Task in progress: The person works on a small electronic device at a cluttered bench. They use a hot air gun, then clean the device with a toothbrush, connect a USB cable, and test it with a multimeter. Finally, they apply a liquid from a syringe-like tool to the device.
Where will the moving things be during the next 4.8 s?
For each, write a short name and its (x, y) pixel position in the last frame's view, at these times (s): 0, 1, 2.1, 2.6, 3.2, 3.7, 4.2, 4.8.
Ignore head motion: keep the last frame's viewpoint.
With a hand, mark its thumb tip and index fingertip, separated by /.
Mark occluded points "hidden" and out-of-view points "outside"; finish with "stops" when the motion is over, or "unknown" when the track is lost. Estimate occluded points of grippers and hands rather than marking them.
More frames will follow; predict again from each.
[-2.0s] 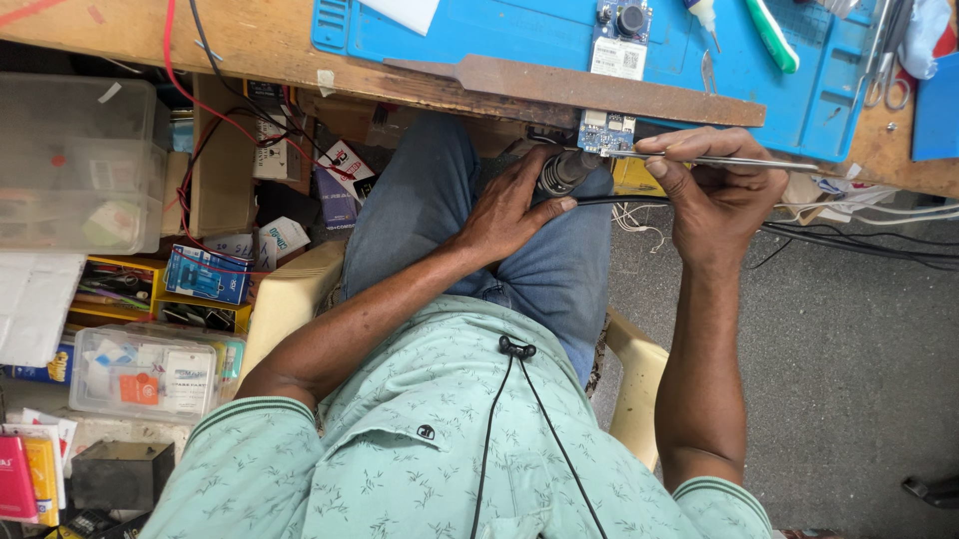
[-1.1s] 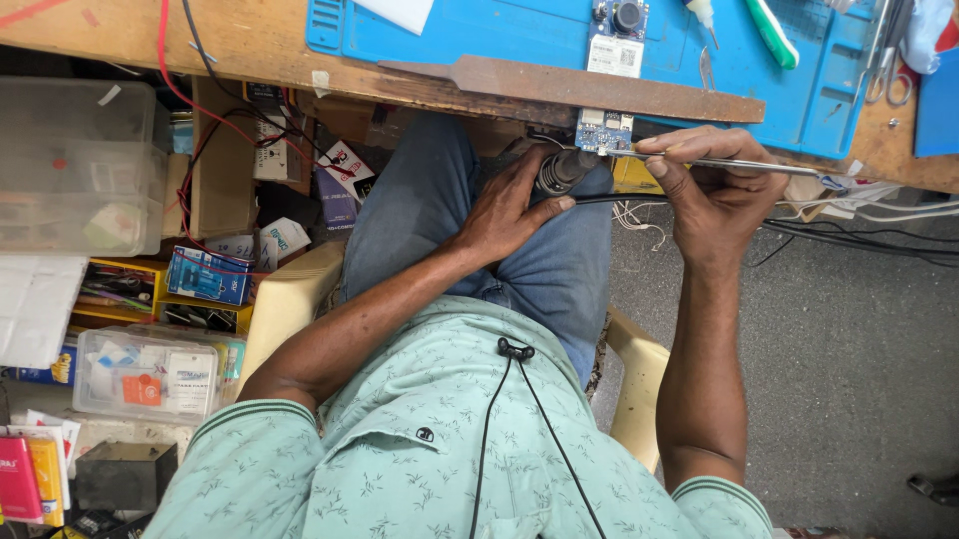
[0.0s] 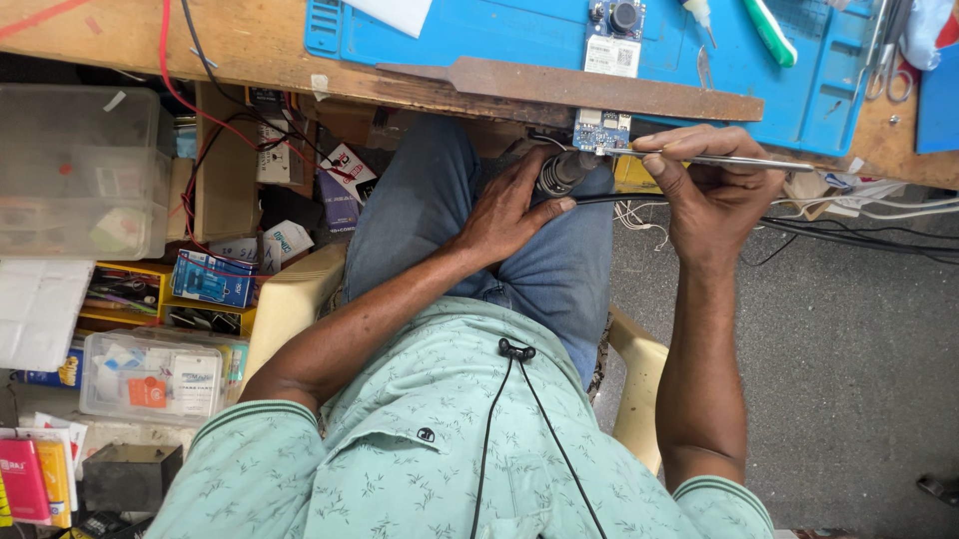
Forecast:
hot air gun: (560, 174) (552, 176) (540, 170) (706, 252) hidden hidden hidden hidden
long metal tweezers: (712, 160) (705, 161) (707, 147) hidden hidden hidden hidden (877, 115)
rusty flat metal file: (580, 88) (580, 88) (580, 88) (580, 88) (580, 88) (580, 88) (608, 111) (581, 23)
left hand: (573, 203)/(557, 153) (562, 207)/(547, 156) (548, 204)/(533, 152) (731, 311)/(767, 240) (616, 336)/(653, 228) (409, 214)/(403, 135) (522, 137)/(547, 53) (501, 69)/(502, 18)
right hand: (649, 153)/(674, 150) (643, 155)/(666, 152) (653, 140)/(677, 139) (685, 299)/(707, 272) outside outside unknown

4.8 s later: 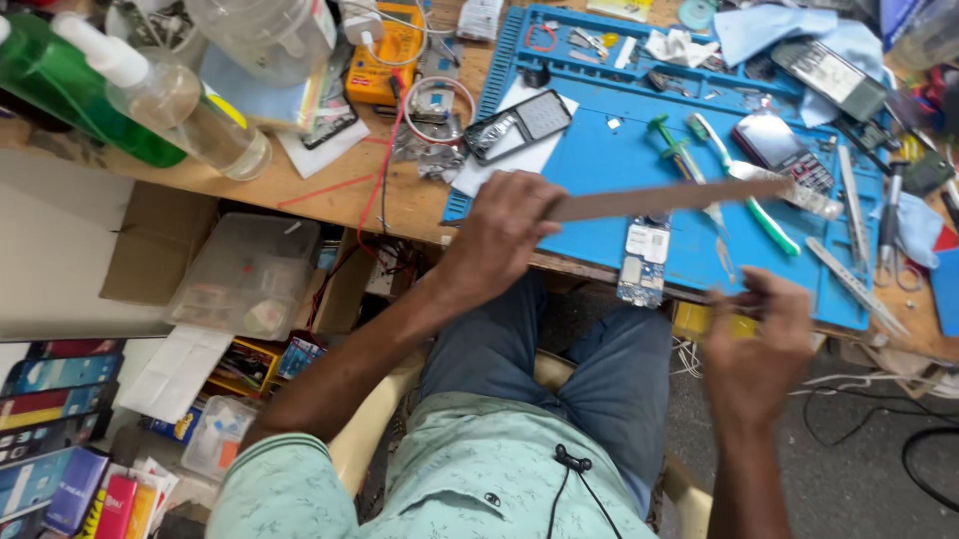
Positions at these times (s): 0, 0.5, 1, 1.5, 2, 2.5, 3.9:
rusty flat metal file: (614, 202) (480, 180) (514, 192) (521, 185) stops
blue phone circuit board: (646, 252) (655, 237) (640, 232) (640, 232) (635, 239) (635, 246) (634, 233)
left hand: (554, 227)/(557, 194) (443, 218)/(436, 188) (473, 224)/(469, 193) (568, 257)/(584, 198) (603, 269)/(618, 214) (612, 285)/(620, 224) (602, 256)/(614, 206)
right hand: (722, 284)/(757, 271) (647, 262)/(676, 193) (796, 245)/(825, 213) (802, 261)/(822, 246) (804, 266)/(820, 251) (805, 269)/(824, 249) (757, 242)/(771, 218)

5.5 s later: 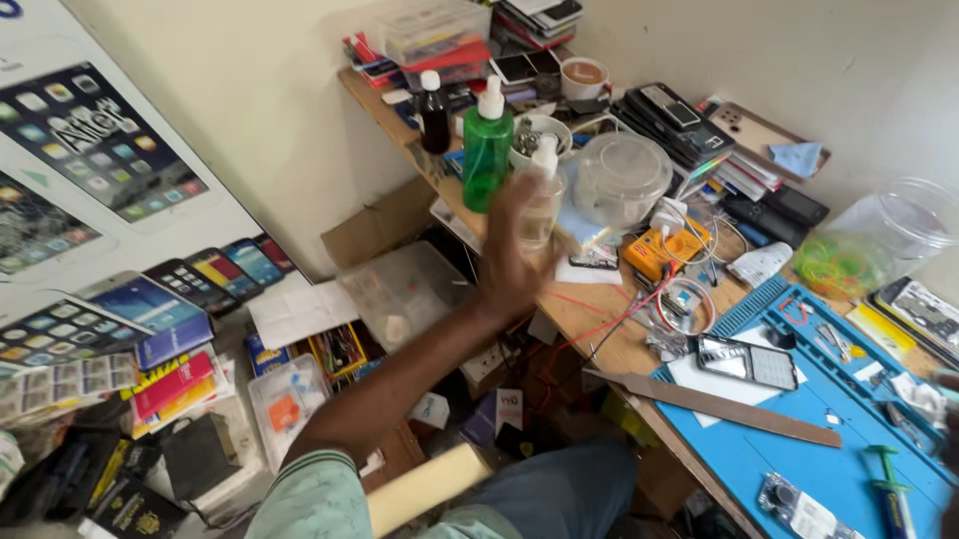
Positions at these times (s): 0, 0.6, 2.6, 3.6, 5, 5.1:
blue phone circuit board: (809, 515) (809, 515) (809, 515) outside stops
green and white toothbrush: hidden (543, 166) (664, 419) outside outside outside
left hand: (573, 250)/(540, 188) (517, 132)/(500, 71) (554, 281)/(546, 227) outside/(840, 520) stops
right hand: (914, 356)/(879, 349) (545, 202)/(563, 147) (650, 486)/(688, 450) outside outside outside

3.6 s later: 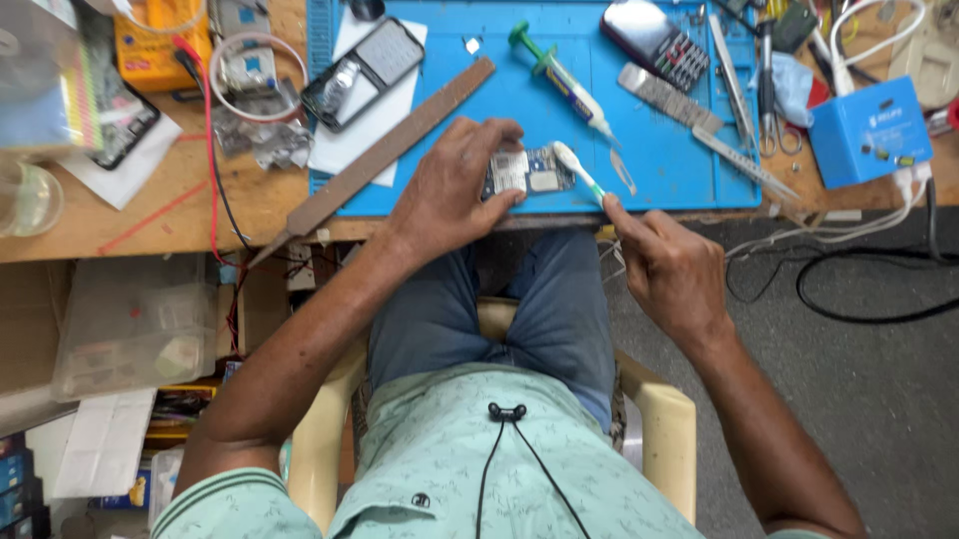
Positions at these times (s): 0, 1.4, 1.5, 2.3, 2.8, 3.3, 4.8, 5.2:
blue phone circuit board: (521, 171) (518, 176) (518, 175) (517, 174) (513, 176) (514, 177) (512, 170) (512, 207)
green and white toothbrush: (598, 190) (624, 192) (636, 192) (608, 211) (609, 212) (601, 206) (665, 120) (583, 95)
left hand: (522, 197)/(516, 136) (517, 198)/(512, 140) (518, 200)/(513, 142) (517, 196)/(512, 139) (517, 196)/(510, 137) (518, 200)/(511, 143) (504, 194)/(500, 141) (495, 211)/(504, 169)
right hand: (628, 242)/(612, 204) (660, 229)/(632, 202) (670, 229)/(638, 199) (637, 252)/(614, 218) (635, 257)/(609, 220) (634, 251)/(612, 206) (674, 165)/(670, 116) (565, 229)/(561, 198)

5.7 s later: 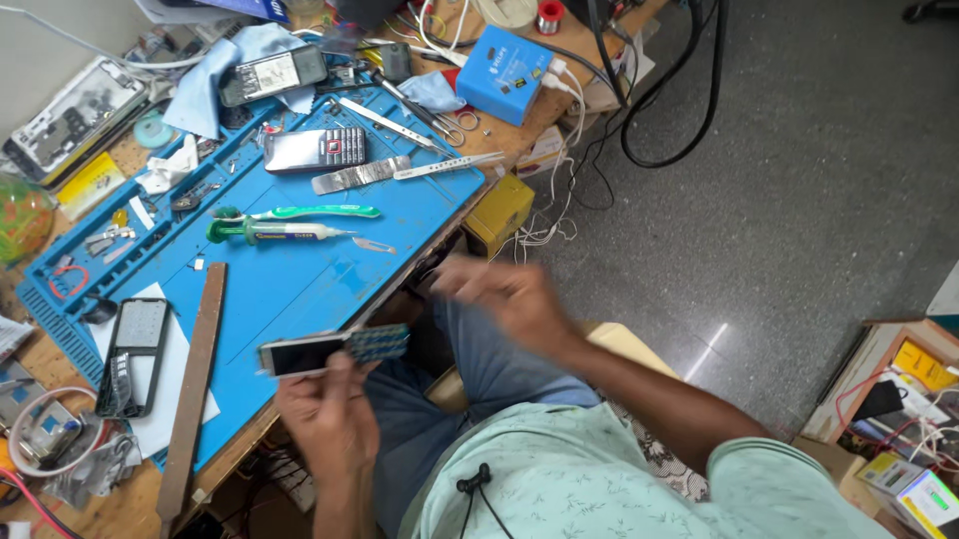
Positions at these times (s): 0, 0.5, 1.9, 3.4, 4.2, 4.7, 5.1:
blue phone circuit board: (336, 350) (373, 402) (468, 283) (393, 301) (262, 401) (280, 355) (294, 345)
white multi-head USB cable: (547, 228) (526, 243) (533, 239) (618, 272) (523, 273) (529, 298) (497, 307)
left hand: (342, 362)/(326, 349) (360, 398)/(374, 387) (463, 278)/(465, 272) (365, 288)/(384, 279) (255, 407)/(230, 379) (279, 362)/(253, 326) (290, 350)/(276, 322)
right hand: (465, 292)/(456, 295) (525, 255)/(521, 253) (562, 211)/(576, 194) (802, 281)/(794, 282) (451, 260)/(443, 246) (398, 306)/(391, 293) (381, 327)/(374, 312)

